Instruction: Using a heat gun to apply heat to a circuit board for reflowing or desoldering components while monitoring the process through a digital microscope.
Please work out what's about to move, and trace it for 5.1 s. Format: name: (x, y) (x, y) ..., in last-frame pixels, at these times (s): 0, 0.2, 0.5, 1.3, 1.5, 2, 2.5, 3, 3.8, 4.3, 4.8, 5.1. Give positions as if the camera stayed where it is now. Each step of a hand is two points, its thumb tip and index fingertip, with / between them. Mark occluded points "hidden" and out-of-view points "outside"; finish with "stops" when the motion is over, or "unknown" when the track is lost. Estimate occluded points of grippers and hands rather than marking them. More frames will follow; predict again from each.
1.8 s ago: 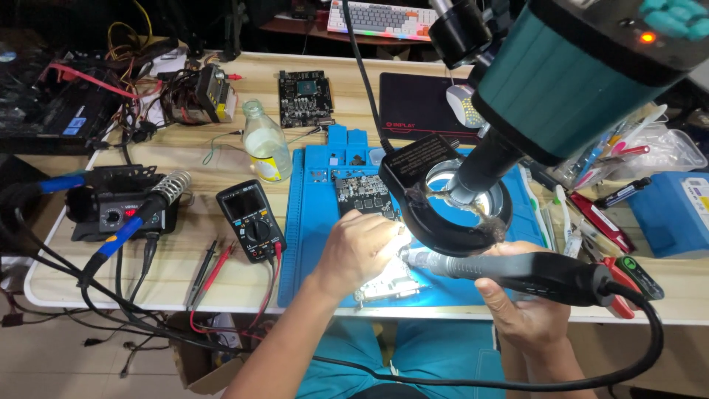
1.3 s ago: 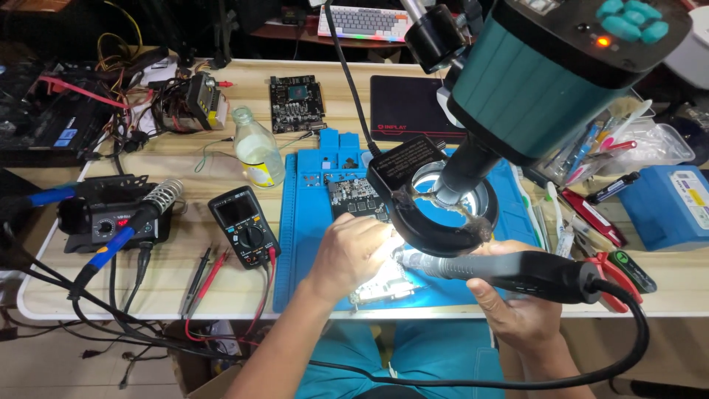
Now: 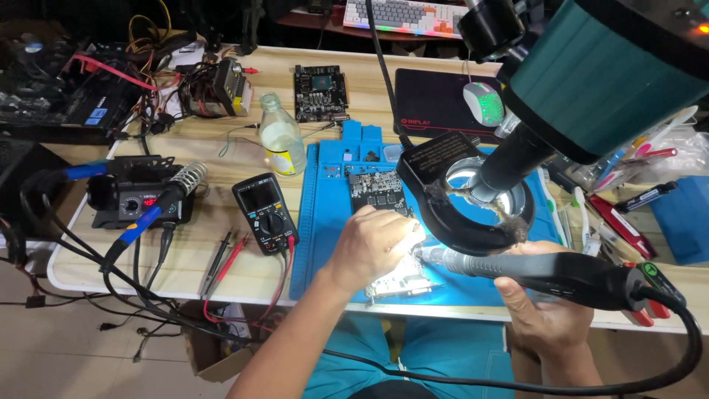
right hand: (503, 280)/(524, 250) (502, 279)/(522, 251) (501, 281)/(520, 252) (502, 279)/(524, 251) (497, 282)/(515, 255) (500, 279)/(519, 254) (488, 275)/(515, 251) (493, 279)/(510, 260) (496, 281)/(510, 262) (501, 281)/(517, 257) stops

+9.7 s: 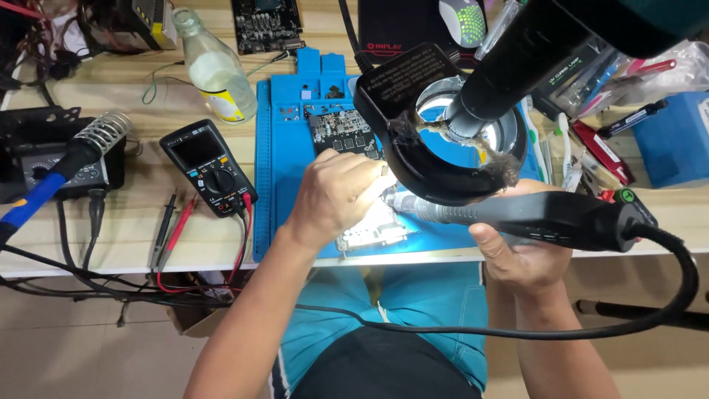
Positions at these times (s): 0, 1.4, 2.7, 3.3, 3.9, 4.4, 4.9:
left hand: (372, 174)/(376, 187) (361, 181)/(351, 199) (367, 179)/(360, 196) (372, 177)/(364, 193) (376, 176)/(365, 194) (375, 174)/(360, 196) (375, 176)/(377, 186)
right hand: (472, 219)/(501, 194) (475, 228)/(495, 205) (477, 226)/(491, 206) (481, 228)/(503, 198) (481, 225)/(499, 200) (481, 225)/(505, 196) (479, 213)/(506, 201)

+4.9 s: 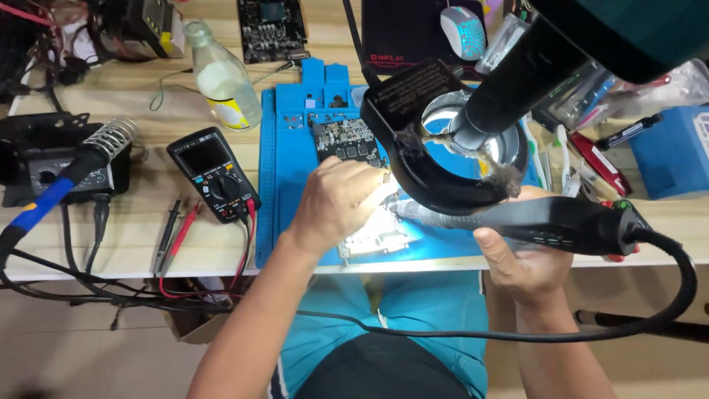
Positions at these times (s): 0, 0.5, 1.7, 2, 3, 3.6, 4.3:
left hand: (377, 184)/(379, 194) (376, 182)/(375, 197) (375, 181)/(375, 195) (372, 181)/(357, 202) (373, 184)/(367, 200) (377, 183)/(366, 201) (374, 183)/(361, 202)
right hand: (479, 221)/(506, 210) (474, 220)/(498, 211) (478, 225)/(508, 205) (482, 235)/(509, 211) stops

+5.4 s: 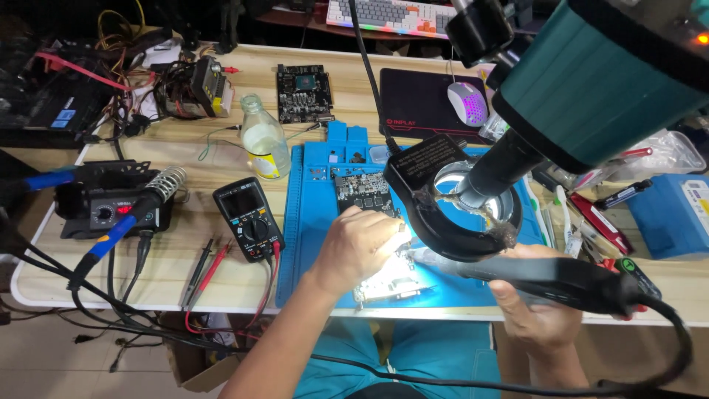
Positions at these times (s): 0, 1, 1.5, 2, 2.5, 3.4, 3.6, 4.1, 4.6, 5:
black and grey heat gun: (528, 275) (584, 285) (586, 284) (589, 284) (589, 284) (585, 314) (582, 315) (578, 316) (569, 316) (563, 324)
right hand: (498, 283)/(519, 253) (568, 313)/(625, 309) (573, 311)/(628, 307) (571, 312)/(632, 305) (572, 314)/(632, 312) (562, 333)/(615, 330) (556, 334)/(612, 328) (552, 334)/(606, 329) (552, 340)/(605, 339) (542, 347)/(593, 341)

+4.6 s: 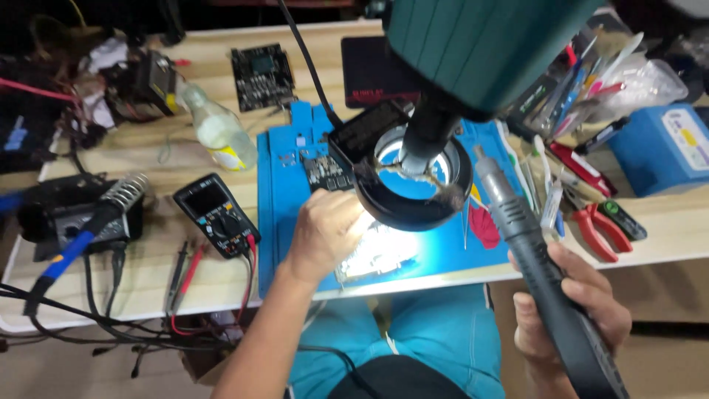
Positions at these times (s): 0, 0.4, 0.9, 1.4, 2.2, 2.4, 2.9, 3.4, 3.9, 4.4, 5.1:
black and grey heat gun: (539, 272) (534, 281) (533, 282) (530, 281) stops
right hand: (524, 299)/(576, 290) (515, 306)/(564, 294) (515, 311)/(560, 295) (514, 313)/(557, 296) (511, 311)/(556, 296) (510, 312)/(555, 297) (510, 310)/(555, 297) (513, 310)/(558, 297) (508, 309)/(554, 294) stops

